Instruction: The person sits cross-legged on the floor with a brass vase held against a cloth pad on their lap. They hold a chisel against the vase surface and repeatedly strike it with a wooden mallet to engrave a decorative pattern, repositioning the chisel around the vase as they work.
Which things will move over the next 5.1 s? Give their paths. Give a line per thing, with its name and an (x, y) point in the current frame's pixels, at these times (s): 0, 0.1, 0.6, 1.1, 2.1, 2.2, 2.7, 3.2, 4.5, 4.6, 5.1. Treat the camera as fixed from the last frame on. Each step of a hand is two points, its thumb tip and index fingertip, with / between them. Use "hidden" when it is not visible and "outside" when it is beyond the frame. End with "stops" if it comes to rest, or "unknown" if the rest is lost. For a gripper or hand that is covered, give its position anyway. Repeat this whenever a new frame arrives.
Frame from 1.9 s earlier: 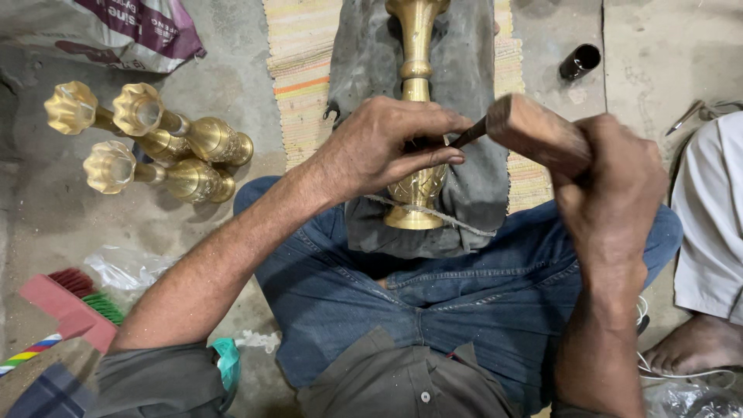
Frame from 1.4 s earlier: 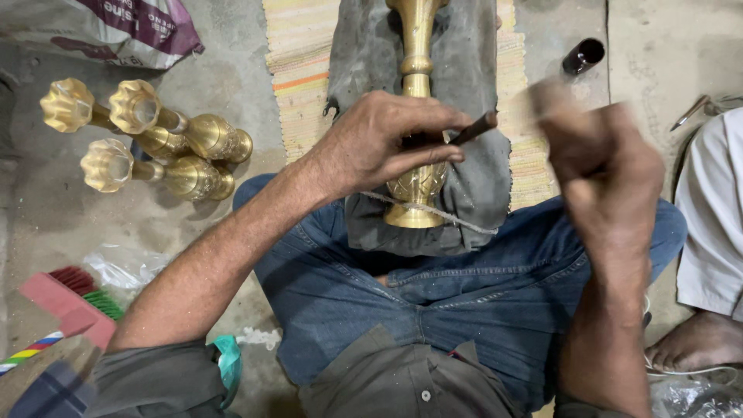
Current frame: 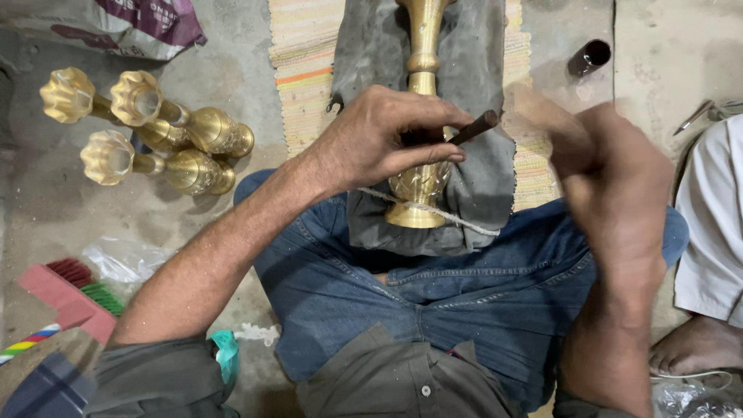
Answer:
dark metal chisel: (462, 136) (462, 134) (464, 132) (462, 131) (458, 129) (457, 130) (457, 128) (454, 129) (406, 65) (393, 64) (427, 84)
wooden block mallet: (563, 134) (571, 128) (562, 125) (619, 108) (604, 119) (569, 117) (601, 117) (582, 114) (531, 117) (481, 133) (509, 143)
left hand: (452, 161)/(466, 125) (456, 158)/(470, 124) (456, 157)/(471, 121) (455, 158)/(472, 122) (450, 154)/(472, 120) (450, 153)/(472, 120) (450, 151)/(466, 114) (445, 151)/(462, 116) (414, 82)/(422, 55) (396, 66)/(401, 42) (434, 105)/(438, 80)
right hand: (561, 138)/(591, 131) (560, 140)/(593, 134) (558, 135)/(594, 127) (576, 135)/(586, 122) (569, 136)/(601, 115) (567, 134)/(600, 131) (576, 125)/(596, 125) (556, 127)/(588, 123) (479, 148)/(511, 116) (444, 172)/(478, 138) (476, 160)/(485, 151)

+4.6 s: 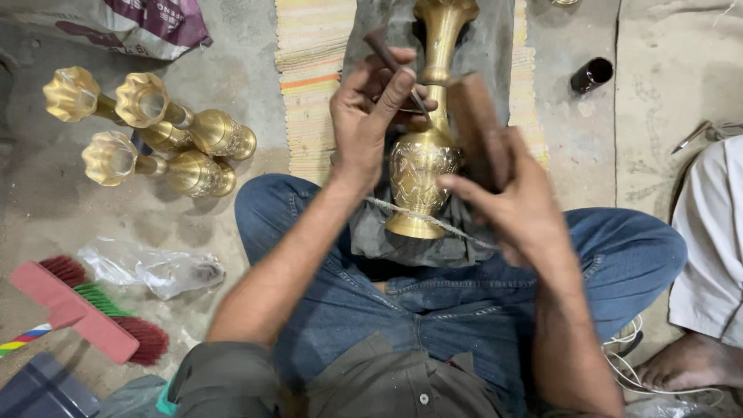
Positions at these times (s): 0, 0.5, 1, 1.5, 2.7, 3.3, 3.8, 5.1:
dark metal chisel: (401, 74) (434, 96) (461, 138) (454, 141) (458, 142) (458, 135) (452, 144) (455, 138)
wooden block mallet: (485, 145) (513, 156) (560, 134) (538, 146) (542, 145) (593, 128) (559, 152) (588, 121)
left hand: (404, 77)/(409, 53) (441, 117)/(445, 92) (453, 162)/(463, 131) (445, 166)/(455, 137) (448, 167)/(459, 136) (450, 159)/(464, 126) (447, 169)/(460, 135) (447, 165)/(460, 134)
right hand: (447, 183)/(482, 150) (480, 172)/(488, 163) (541, 163)/(570, 127) (554, 167)/(575, 147) (560, 171)/(564, 150) (550, 153)/(585, 126) (536, 158)/(571, 159) (535, 154)/(567, 165)

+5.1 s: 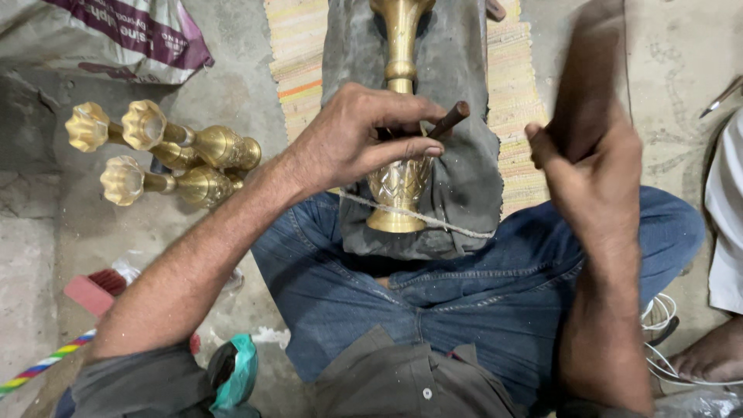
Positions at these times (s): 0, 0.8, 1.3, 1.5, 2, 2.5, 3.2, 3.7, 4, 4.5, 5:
wooden block mallet: (586, 93) (529, 122) (544, 122) (539, 122) (557, 115) (601, 89) (608, 86) (583, 100) (531, 120) (604, 80) (586, 93)
right hand: (534, 134)/(568, 143) (540, 142)/(567, 132) (533, 136)/(563, 133) (536, 143)/(563, 143) (541, 129)/(574, 121) (543, 144)/(557, 133) (552, 124)/(598, 77) (541, 141)/(561, 127) (551, 144)/(566, 128) (548, 125)/(589, 82) (536, 126)/(556, 126)

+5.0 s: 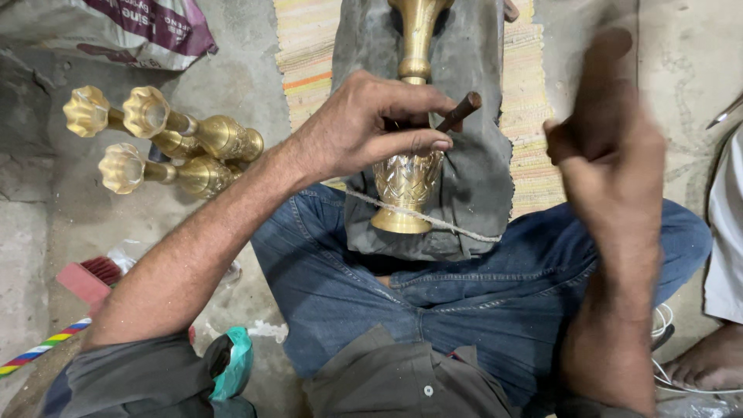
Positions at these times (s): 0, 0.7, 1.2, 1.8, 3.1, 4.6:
wooden block mallet: (601, 99) (559, 108) (594, 96) (630, 78) (578, 99) (543, 111)
right hand: (549, 129)/(569, 131) (558, 123)/(578, 110) (547, 129)/(580, 105) (581, 117)/(620, 92) (557, 132)/(583, 115) (552, 130)/(566, 123)

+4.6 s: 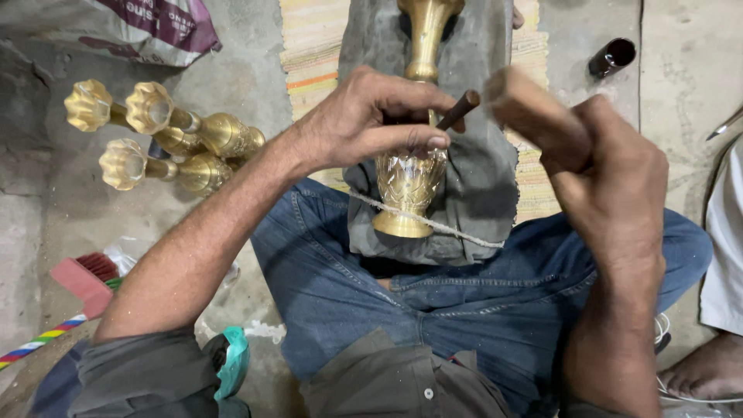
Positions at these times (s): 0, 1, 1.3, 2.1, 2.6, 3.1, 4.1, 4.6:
dark metal chisel: (447, 121) (399, 108) (402, 103) (405, 108) (410, 118) (407, 122) (408, 139) (409, 144)
wooden block mallet: (546, 120) (504, 26) (474, 2) (477, 5) (479, 53) (490, 33) (482, 71) (473, 100)
left hand: (438, 141)/(460, 115) (415, 117)/(405, 93) (415, 115)/(399, 86) (417, 124)/(402, 96) (422, 128)/(407, 100) (421, 138)/(405, 107) (422, 153)/(407, 120) (424, 153)/(408, 132)
right hand: (554, 138)/(568, 132) (541, 41)/(554, 12) (543, 11)/outside (550, 36)/(544, 9) (537, 46)/(551, 20) (547, 65)/(557, 31) (549, 86)/(558, 63) (543, 98)/(553, 59)

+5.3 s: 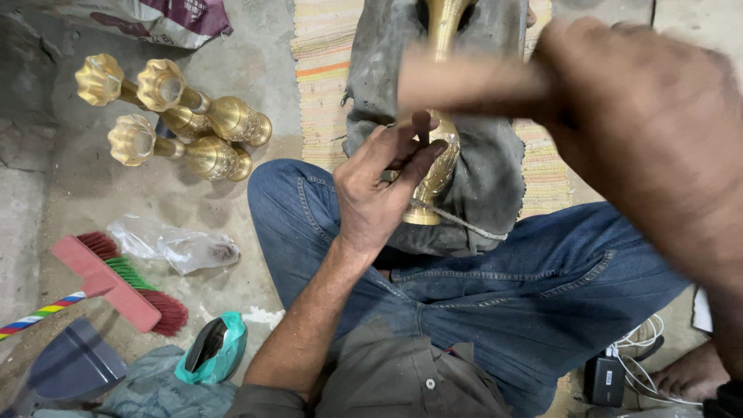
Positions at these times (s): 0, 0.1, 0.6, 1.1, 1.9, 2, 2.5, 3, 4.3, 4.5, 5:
dark metal chisel: (424, 136) (424, 139) (391, 126) (429, 115) (429, 117) (427, 118) (424, 118) (406, 132) (456, 143) (477, 146) (479, 154)
wooden block mallet: (485, 86) (487, 98) (507, 73) (513, 24) (552, 11) (497, 57) (525, 17) (481, 72) (586, 81) (616, 119) (598, 146)
left hand: (434, 154)/(419, 126) (437, 148)/(422, 137) (409, 135)/(396, 108) (442, 139)/(433, 105) (440, 142)/(429, 112) (439, 144)/(431, 110) (438, 144)/(427, 110) (435, 148)/(422, 122) (463, 164)/(465, 133) (475, 173)/(492, 138) (475, 177)/(493, 143)
right hand: (551, 99)/(563, 68) (547, 102)/(563, 69) (543, 93)/(568, 61) (542, 47)/(540, 8) (536, 46)/(550, 19) (534, 61)/(551, 29) (535, 53)/(542, 23) (539, 54)/(543, 34) (601, 118)/(631, 102) (605, 156)/(628, 151) (581, 156)/(617, 146)

